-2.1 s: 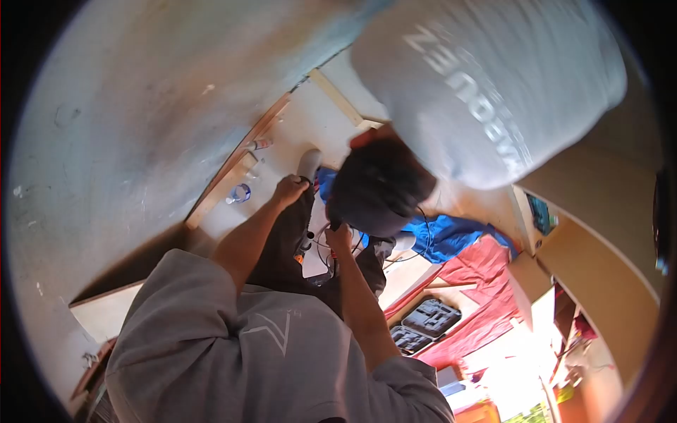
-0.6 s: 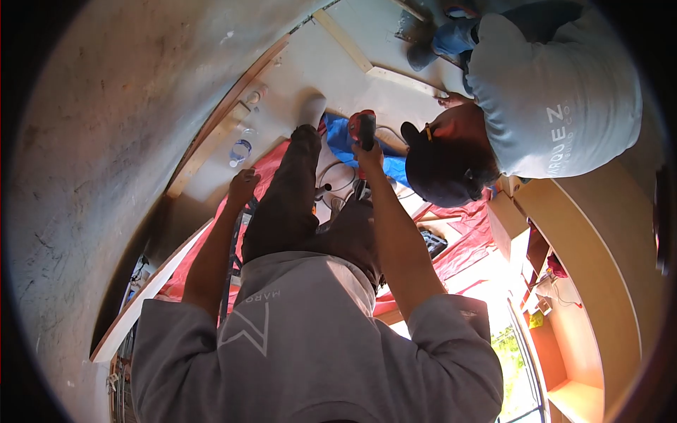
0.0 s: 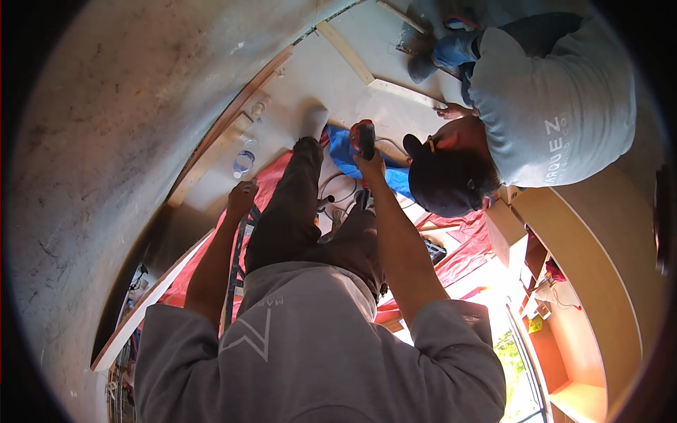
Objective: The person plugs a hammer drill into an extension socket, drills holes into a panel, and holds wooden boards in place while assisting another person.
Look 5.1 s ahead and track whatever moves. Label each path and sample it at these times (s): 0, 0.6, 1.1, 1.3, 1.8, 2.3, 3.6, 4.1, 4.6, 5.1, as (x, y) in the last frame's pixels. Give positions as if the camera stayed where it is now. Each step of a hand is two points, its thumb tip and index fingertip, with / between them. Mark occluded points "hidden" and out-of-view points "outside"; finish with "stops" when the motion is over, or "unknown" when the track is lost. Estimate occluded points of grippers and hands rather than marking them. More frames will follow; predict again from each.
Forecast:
red corded drill: (363, 139) (369, 130) (368, 131) (376, 134) (400, 144) (398, 144) hidden (395, 89) stops
left hand: (256, 186)/(250, 185) (259, 185)/(252, 182) (261, 184)/(254, 180) (263, 185)/(257, 182) (260, 177)/(254, 173) (258, 177)/(250, 173) (253, 207)/(242, 200) (345, 267)/(334, 260) (381, 287)/(370, 284) (440, 284)/(430, 282)
right hand: (354, 158)/(365, 152) (360, 145)/(370, 141) (359, 144)/(367, 142) (369, 148)/(376, 148) (394, 159)/(399, 159) (400, 159)/(399, 158) (372, 291)/(364, 294) (373, 309)/(364, 312) (461, 305)/(453, 300) (504, 282)/(500, 278)

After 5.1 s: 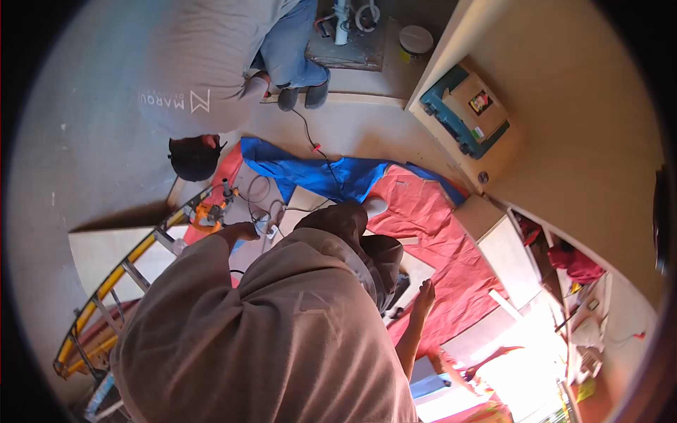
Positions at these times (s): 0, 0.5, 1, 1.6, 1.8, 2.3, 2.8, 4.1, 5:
white extension socket: (271, 232) (271, 232) (271, 232) (271, 232) (271, 232) (271, 232) (271, 232) (271, 259) (284, 272)
black drill cord with plug: (296, 243) (296, 243) (296, 243) (296, 243) (296, 243) (296, 243) (284, 241) (268, 265) hidden
grey power cord with plug: hidden hidden hidden hidden (271, 231) (271, 231) (271, 231) (266, 254) (264, 241)
left hand: (260, 239)/(252, 236) (329, 301)/(328, 306) (402, 317)/(401, 318) (358, 334)/(354, 336) (316, 313)/(312, 313) (302, 284)/(302, 283) (288, 302)/(283, 302) (273, 292)/(276, 287) (278, 287)/(277, 273)
right hand: (428, 280)/(428, 279) (547, 45)/outside (409, 130)/(401, 115) (319, 242)/(316, 235) (293, 256)/(292, 250) (290, 249)/(289, 250) (282, 243)/(282, 240) (270, 264)/(270, 261) (252, 251)/(247, 247)

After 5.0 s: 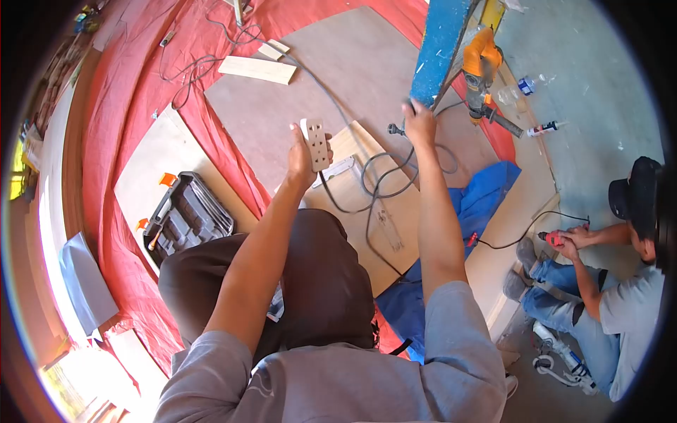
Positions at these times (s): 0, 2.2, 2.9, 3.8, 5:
white extension socket: (315, 144) (407, 198) (368, 207) hidden hidden
black drill cord with plug: hidden (400, 220) hidden (441, 251) hidden
metal try square: (372, 201) (178, 102) hidden hidden hidden
left hand: (291, 124)/(329, 137) (142, 164)/(138, 167) (211, 277)/(217, 276) (381, 245)/(396, 215) (366, 256)/(393, 229)
right hand: (404, 104)/(413, 96) (412, 222)/(419, 203) (371, 215)/(373, 214) (385, 272)/(411, 263) (376, 268)/(391, 259)

